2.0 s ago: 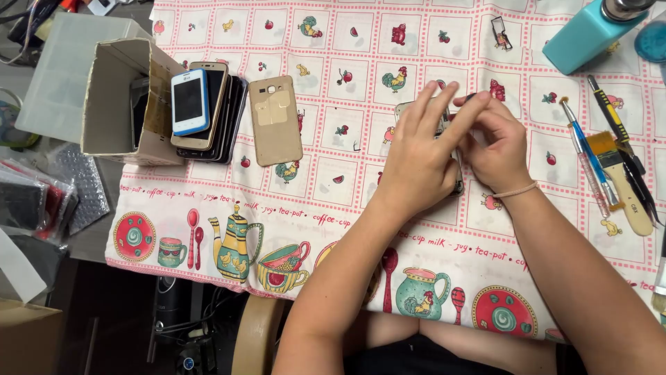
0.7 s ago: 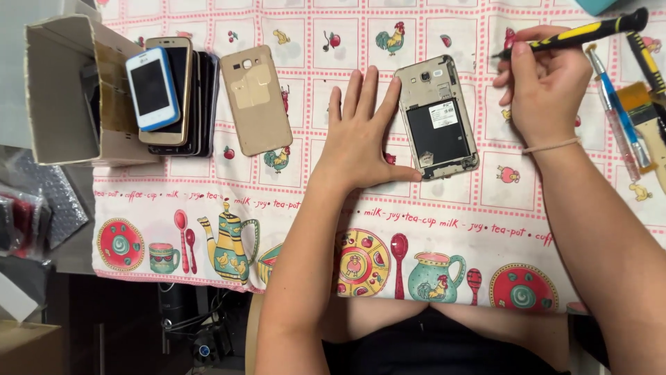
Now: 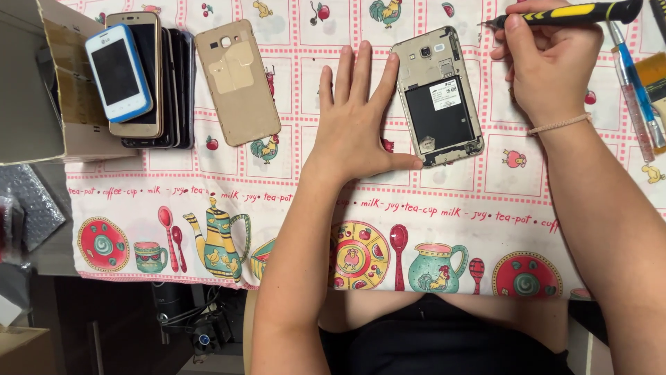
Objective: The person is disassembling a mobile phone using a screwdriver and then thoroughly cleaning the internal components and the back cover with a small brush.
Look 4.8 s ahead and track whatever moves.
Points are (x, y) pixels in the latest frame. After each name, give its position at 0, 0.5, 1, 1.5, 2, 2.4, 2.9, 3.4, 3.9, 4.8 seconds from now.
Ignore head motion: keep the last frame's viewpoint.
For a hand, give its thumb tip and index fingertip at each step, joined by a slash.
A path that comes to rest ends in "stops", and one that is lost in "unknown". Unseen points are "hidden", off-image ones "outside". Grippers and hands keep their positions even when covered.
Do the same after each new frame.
black and yellow screwdriver: (562, 16) (552, 17) (500, 90) (483, 106) (484, 108) (482, 109) (483, 114) (471, 124) (485, 115) hidden
left hand: (422, 167)/(394, 56) (422, 168)/(394, 56) (421, 171)/(387, 57) (419, 173)/(388, 71) (419, 174)/(389, 79) (420, 172)/(390, 81) (420, 172)/(390, 81) (396, 140)/(402, 75) (372, 95)/(371, 86) (467, 172)/(474, 157)
right hand: (512, 15)/(508, 14) (522, 12)/(511, 39) (447, 109)/(443, 118) (442, 134)/(434, 138) (446, 135)/(436, 139) (444, 134)/(437, 138) (439, 137)/(436, 142) (429, 140)/(435, 141) (437, 132)/(441, 140) (424, 153)/(426, 128)

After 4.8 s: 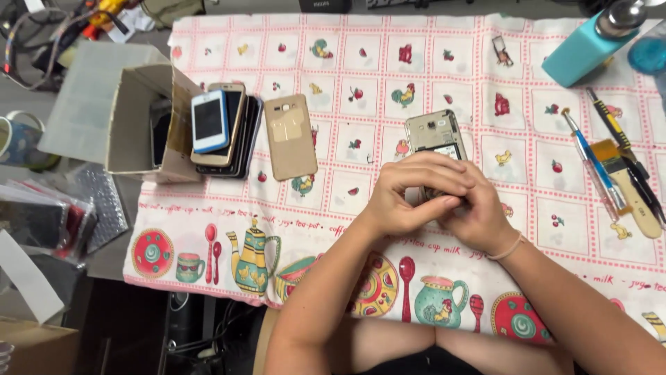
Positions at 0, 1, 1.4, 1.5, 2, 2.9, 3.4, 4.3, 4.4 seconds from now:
black and yellow screwdriver: hidden hidden (460, 212) hidden hidden hidden (560, 148) (533, 115) (531, 115)
left hand: (461, 202)/(466, 192) (459, 211)/(465, 206) (459, 213)/(466, 207) (462, 217)/(468, 210) (452, 208)/(459, 201) (459, 220)/(469, 209) (449, 217)/(430, 135) (439, 208)/(415, 136) (439, 209)/(415, 136)
right hand: (432, 201)/(434, 181) (429, 214)/(425, 204) (434, 207)/(434, 195) (429, 209)/(431, 196) (435, 207)/(432, 196) (424, 215)/(433, 205) (522, 135)/(530, 143) (498, 114)/(496, 119) (496, 114)/(493, 121)

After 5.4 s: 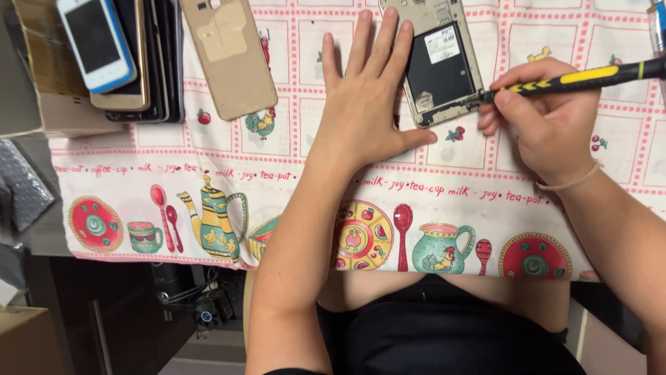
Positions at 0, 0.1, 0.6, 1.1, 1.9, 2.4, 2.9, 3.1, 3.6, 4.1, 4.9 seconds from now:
black and yellow screwdriver: (574, 80) (571, 85) (564, 84) (555, 85) (494, 131) hidden hidden hidden hidden hidden hidden
left hand: (431, 143)/(407, 24) (433, 139)/(408, 25) (435, 133)/(409, 28) (435, 135)/(410, 34) (456, 144)/(519, 111) (475, 144)/(518, 124) (509, 143)/(547, 107) (505, 140)/(542, 100) (506, 146)/(549, 103) (500, 153)/(537, 100) (503, 164)/(543, 112)
right hand: (497, 87)/(499, 87) (496, 93)/(497, 94) (491, 95)/(492, 95) (494, 92)/(497, 93) (468, 108)/(480, 111) (486, 119)/(474, 89) (475, 118)/(487, 89) (485, 120)/(478, 95) (478, 114)/(493, 78) (479, 120)/(475, 93) (467, 120)/(479, 105)

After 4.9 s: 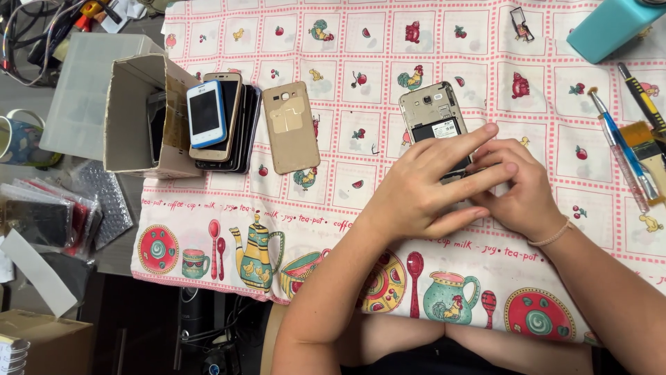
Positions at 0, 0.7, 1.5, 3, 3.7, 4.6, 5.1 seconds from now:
black and yellow screwdriver: hidden hidden (582, 122) (549, 137) (547, 141) (518, 137) (481, 142)
left hand: (486, 208)/(508, 170) (487, 207)/(509, 174) (444, 190)/(436, 132) (444, 193)/(437, 133) (444, 194)/(437, 133) (462, 194)/(455, 116) (453, 194)/(504, 143)
right hand: (466, 183)/(474, 172) (470, 182)/(470, 172) (539, 114)/(537, 109) (495, 139)/(509, 138) (492, 142)/(501, 140) (466, 142)/(503, 153) (483, 151)/(477, 120)

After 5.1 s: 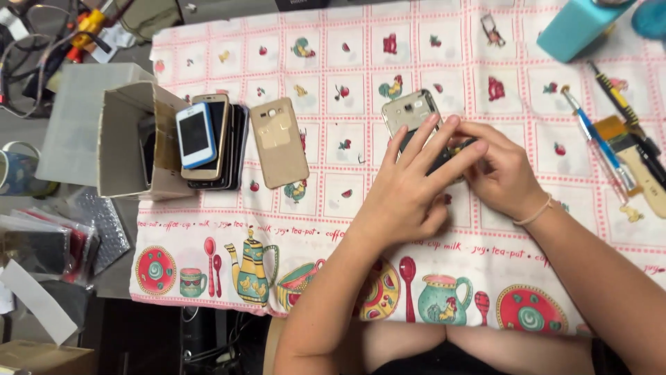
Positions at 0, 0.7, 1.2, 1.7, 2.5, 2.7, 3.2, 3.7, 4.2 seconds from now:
black and yellow screwdriver: (460, 147) (470, 147) (462, 140) (465, 152) (466, 151) (467, 148) (468, 150) (469, 154) (516, 135)
left hand: (437, 198)/(480, 147) (428, 202)/(478, 146) (424, 200)/(473, 142) (431, 205)/(482, 154) (427, 204)/(483, 154) (428, 204)/(479, 151) (428, 205)/(479, 152) (429, 202)/(482, 155) (426, 192)/(414, 145)
right hand: (463, 155)/(456, 126) (451, 149)/(475, 153) (460, 156)/(454, 137) (447, 147)/(474, 154) (464, 159)/(459, 139) (464, 147)/(461, 146) (464, 158)/(457, 147) (450, 155)/(470, 152) (455, 139)/(491, 150)

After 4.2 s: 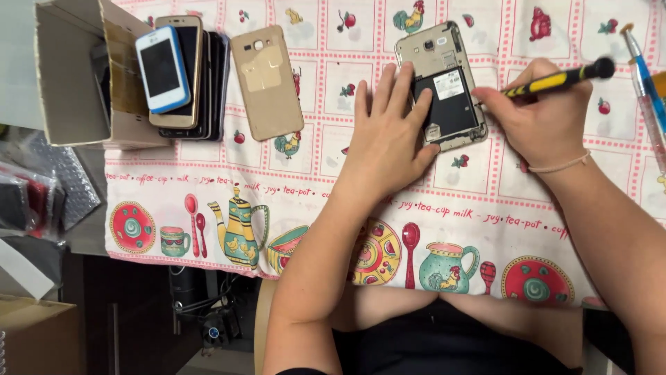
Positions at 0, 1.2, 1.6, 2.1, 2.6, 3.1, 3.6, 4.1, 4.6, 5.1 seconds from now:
black and yellow screwdriver: (552, 81) (567, 72) (574, 74) (566, 107) (554, 113) (555, 114) (547, 83) (517, 75) (503, 74) (483, 84)
opened phone without back cover: (441, 87) (441, 89) (441, 88) (427, 78) (422, 79) (423, 81) (426, 85) (426, 82) (426, 69) (426, 69)
left hand: (436, 148)/(427, 91) (436, 150)/(427, 94) (437, 160)/(428, 93) (430, 142)/(420, 76) (426, 139)/(413, 72) (425, 139)/(412, 73) (426, 139)/(413, 73) (427, 141)/(415, 67) (440, 157)/(502, 86) (433, 155)/(482, 83)
right hand: (476, 85)/(518, 99) (529, 59)/(522, 47) (527, 61)/(531, 48) (511, 98)/(513, 94) (500, 107)/(500, 105) (502, 109)/(500, 107) (495, 89)/(494, 99) (470, 85)/(477, 96) (482, 84)/(497, 109) (491, 99)/(482, 72)

